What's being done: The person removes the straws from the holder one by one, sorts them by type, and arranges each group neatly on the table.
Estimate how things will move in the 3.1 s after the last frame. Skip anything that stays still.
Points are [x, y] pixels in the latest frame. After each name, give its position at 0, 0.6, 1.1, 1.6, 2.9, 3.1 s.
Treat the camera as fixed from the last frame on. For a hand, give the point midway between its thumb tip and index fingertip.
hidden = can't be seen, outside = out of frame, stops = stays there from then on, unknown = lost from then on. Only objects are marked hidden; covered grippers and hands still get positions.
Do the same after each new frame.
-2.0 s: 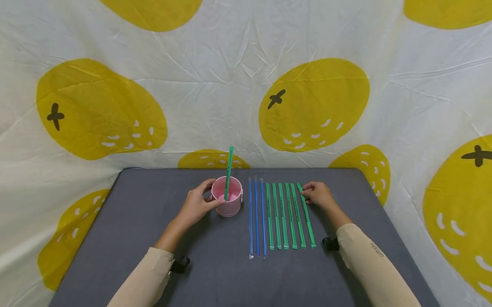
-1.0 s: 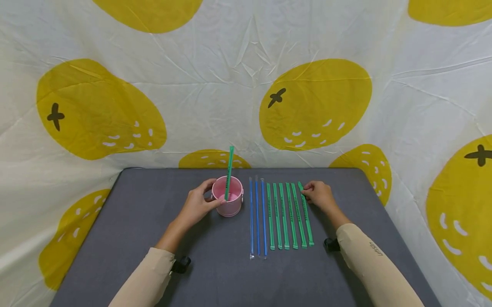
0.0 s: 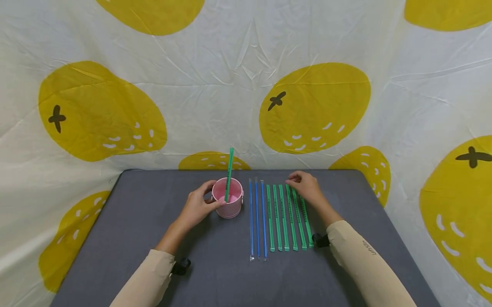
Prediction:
green wrapped straw: [229, 175] [229, 175] [229, 175] [229, 176] [244, 156] [251, 151]
right hand: [293, 181] [255, 168] [236, 164] [232, 164] [253, 136] [261, 130]

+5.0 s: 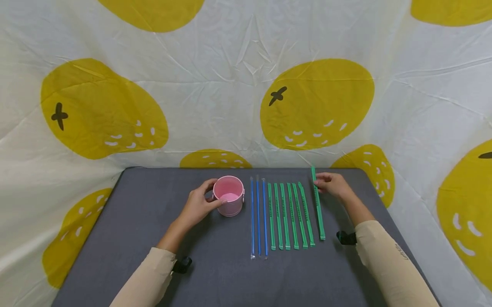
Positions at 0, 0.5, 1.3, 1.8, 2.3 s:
green wrapped straw: [317, 203] [316, 211] stops
right hand: [321, 179] [319, 188] [317, 192] [316, 193] [319, 191]

